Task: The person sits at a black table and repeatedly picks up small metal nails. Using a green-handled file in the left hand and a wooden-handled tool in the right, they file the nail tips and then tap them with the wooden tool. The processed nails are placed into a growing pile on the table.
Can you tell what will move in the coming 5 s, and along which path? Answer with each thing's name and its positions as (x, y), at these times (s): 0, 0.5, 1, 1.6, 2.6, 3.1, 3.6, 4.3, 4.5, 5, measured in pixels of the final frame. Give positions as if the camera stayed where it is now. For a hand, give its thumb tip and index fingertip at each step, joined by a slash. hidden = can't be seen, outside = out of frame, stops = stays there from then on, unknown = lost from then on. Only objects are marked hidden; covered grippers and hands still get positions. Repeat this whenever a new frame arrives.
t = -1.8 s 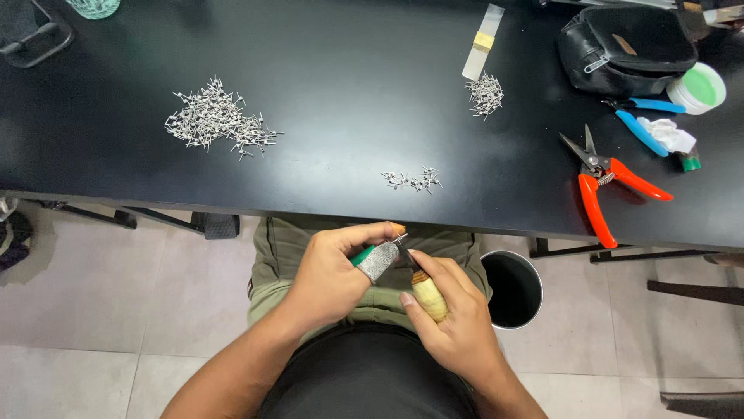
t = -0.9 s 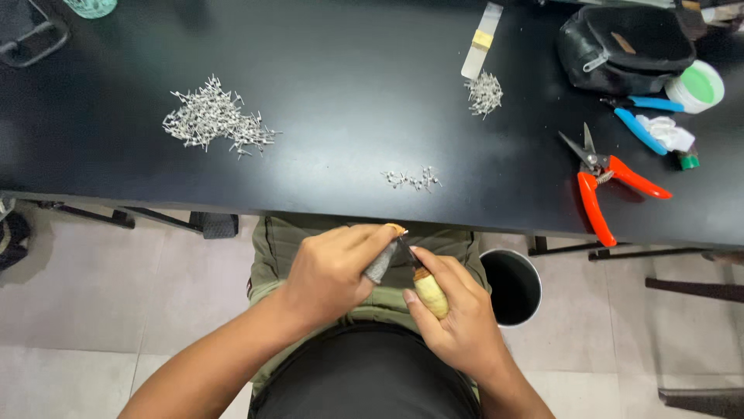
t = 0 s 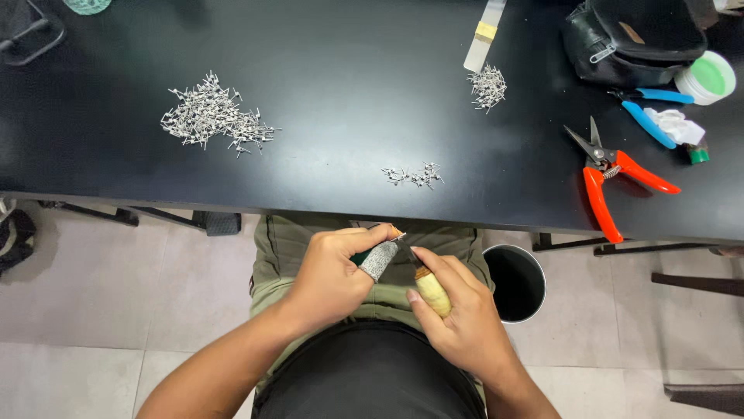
wooden-handled blade tool: (430, 289) (435, 288) (433, 287) (429, 289) (462, 290) (449, 321) (445, 320) (446, 314) stops
left hand: (362, 264)/(398, 232) (356, 262)/(392, 241) (375, 253)/(397, 239) (386, 247)/(378, 231) (388, 315)/(386, 304) (376, 334)/(370, 338) (374, 333)/(366, 335) (368, 337)/(363, 326) stops
right hand: (413, 293)/(414, 251) (414, 297)/(412, 252) (415, 291)/(415, 247) (410, 294)/(406, 253) (452, 299)/(438, 284) (442, 318)/(418, 316) (442, 327)/(422, 310) (443, 321)/(427, 304) stops

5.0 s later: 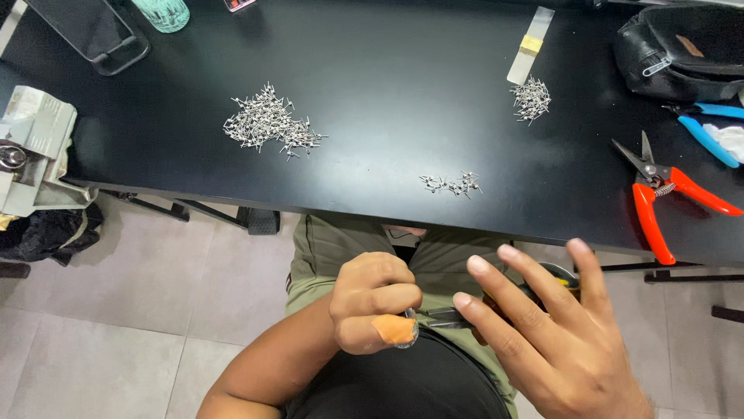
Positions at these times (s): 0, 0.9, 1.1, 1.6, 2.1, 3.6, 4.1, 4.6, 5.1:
wooden-handled blade tool: (481, 312) (492, 289) (565, 202) (492, 176) (543, 183) (462, 290) (463, 292) stops
green-handled file tool: hidden hidden hidden (279, 136) hidden hidden hidden hidden (396, 246)
left hand: (403, 326)/(401, 322) (406, 302)/(387, 308) (368, 191)/(376, 176) (294, 130)/(289, 96) (438, 239)/(453, 217) (399, 260)/(433, 226) (404, 251)/(434, 233) (423, 246)/(441, 237) (400, 256)/(438, 238)
right hand: (478, 318)/(463, 300) (491, 281)/(478, 262) (508, 209)/(561, 145) (481, 193)/(482, 172) (492, 190)/(514, 167) (441, 293)/(448, 248) (443, 295)/(450, 250) (440, 292)/(446, 250) (439, 297)/(444, 256)

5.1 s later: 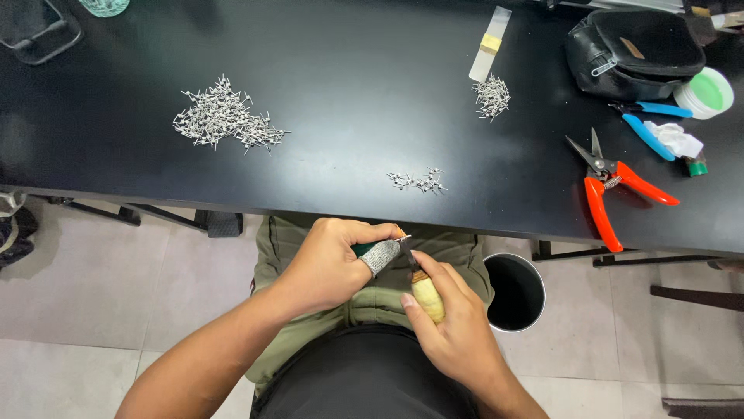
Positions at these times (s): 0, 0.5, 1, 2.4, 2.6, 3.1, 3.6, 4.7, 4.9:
wooden-handled blade tool: (425, 293) (488, 187) (460, 152) (441, 296) (436, 297) (436, 295) (438, 297) (433, 297) (432, 296)
green-handled file tool: (364, 248) (258, 172) (287, 182) (368, 259) (369, 257) hidden hidden (365, 248) (367, 253)
small metal nail: (405, 237) (289, 148) hidden hidden hidden hidden hidden hidden hidden
left hand: (368, 258)/(406, 238) (265, 176)/(287, 152) (313, 173)/(323, 144) (399, 258)/(409, 235) (398, 256)/(409, 233) (369, 269)/(405, 232) (378, 260)/(405, 239) (370, 258)/(406, 236) (370, 262)/(407, 240)
right hand: (408, 298)/(412, 256) (453, 200)/(472, 163) (440, 171)/(442, 145) (416, 302)/(426, 257) (414, 301)/(419, 258) (416, 300)/(421, 257) (420, 302)/(424, 258) (415, 305)/(417, 262) (413, 303)/(417, 259)

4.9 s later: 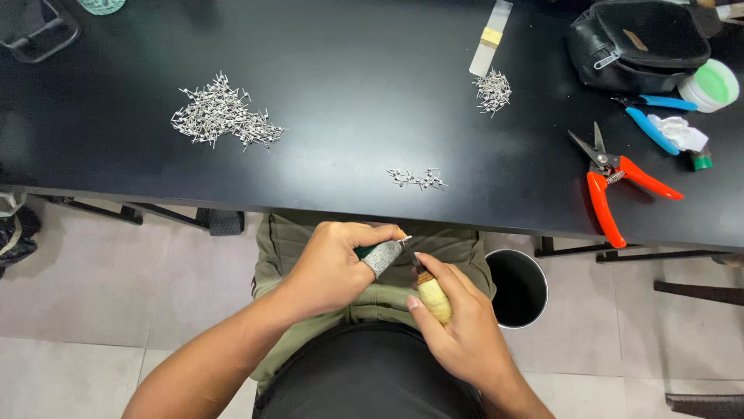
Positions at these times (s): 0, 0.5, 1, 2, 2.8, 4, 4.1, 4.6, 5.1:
wooden-handled blade tool: (431, 293) (439, 293) (437, 290) (428, 293) (459, 310) (452, 318) (447, 311) (482, 190) (464, 165)
green-handled file tool: (365, 250) (364, 256) hidden hidden hidden hidden hidden hidden (255, 138)
left hand: (368, 260)/(406, 238) (387, 247)/(395, 228) (362, 260)/(396, 245) (388, 257)/(392, 249) (377, 333)/(363, 334) (378, 339)/(375, 331) (374, 335)/(370, 327) (264, 140)/(245, 123) (275, 133)/(270, 95)
right hand: (412, 300)/(416, 257) (419, 300)/(420, 257) (417, 298)/(417, 256) (414, 299)/(413, 257) (452, 320)/(435, 310) (444, 330)/(433, 307) (449, 313)/(434, 300) (460, 205)/(466, 176) (450, 184)/(449, 155)

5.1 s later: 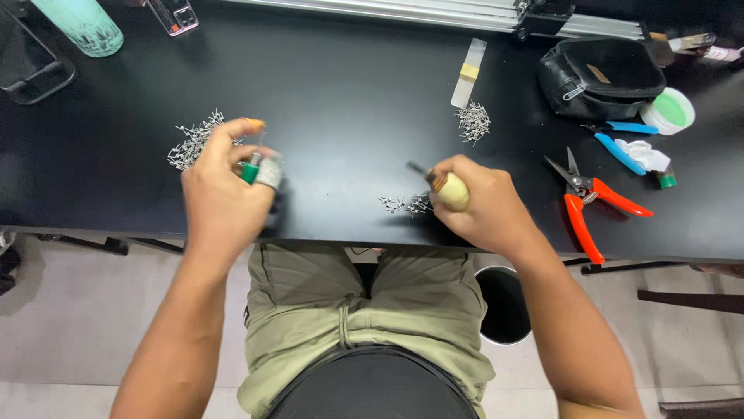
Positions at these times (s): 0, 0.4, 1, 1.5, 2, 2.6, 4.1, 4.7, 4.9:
wooden-handled blade tool: (449, 190) (481, 205) (463, 282) (431, 318) (426, 316) (425, 314) (445, 319) (440, 203) (433, 202)
green-handled file tool: (250, 171) (306, 222) (387, 296) (359, 282) (362, 282) hidden (350, 270) (243, 184) (279, 210)
small metal nail: hidden hidden (417, 287) (392, 260) (396, 261) (398, 257) (388, 259) hidden hidden
left hand: (269, 165)/(264, 131) (393, 256)/(408, 242) (386, 307)/(417, 282) (391, 278)/(397, 256) (391, 280)/(397, 255) (350, 290)/(389, 257) (357, 278)/(389, 264) (253, 185)/(258, 146) (295, 207)/(309, 179)
right hand: (436, 208)/(434, 180) (436, 211)/(457, 187) (420, 286)/(432, 276) (405, 325)/(414, 281) (407, 321)/(410, 278) (407, 315)/(411, 275) (420, 327)/(417, 284) (433, 214)/(430, 199) (428, 214)/(424, 198)

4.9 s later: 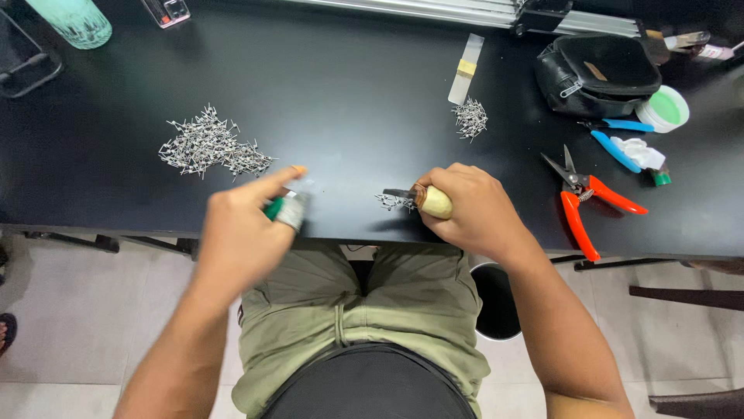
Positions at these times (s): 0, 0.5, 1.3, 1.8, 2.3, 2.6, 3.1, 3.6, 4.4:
wooden-handled blade tool: (430, 200) (478, 181) (438, 292) (427, 314) (426, 314) (426, 316) (422, 313) (419, 314) (453, 182)
green-handled file tool: (274, 208) (359, 263) (363, 281) (361, 281) hidden hidden hidden (354, 278) (217, 182)
left hand: (290, 206)/(305, 177) (384, 258)/(397, 239) (398, 274)/(405, 259) (392, 277)/(400, 258) (363, 281)/(393, 255) (352, 288)/(388, 260) (381, 273)/(396, 268) (358, 286)/(392, 263) (218, 185)/(235, 150)
right hand: (425, 212)/(421, 196) (430, 193)/(450, 166) (417, 303)/(434, 243) (408, 319)/(410, 276) (408, 319)/(411, 275) (407, 320)/(410, 276) (403, 317)/(406, 276) (401, 322)/(402, 278) (434, 197)/(438, 174)

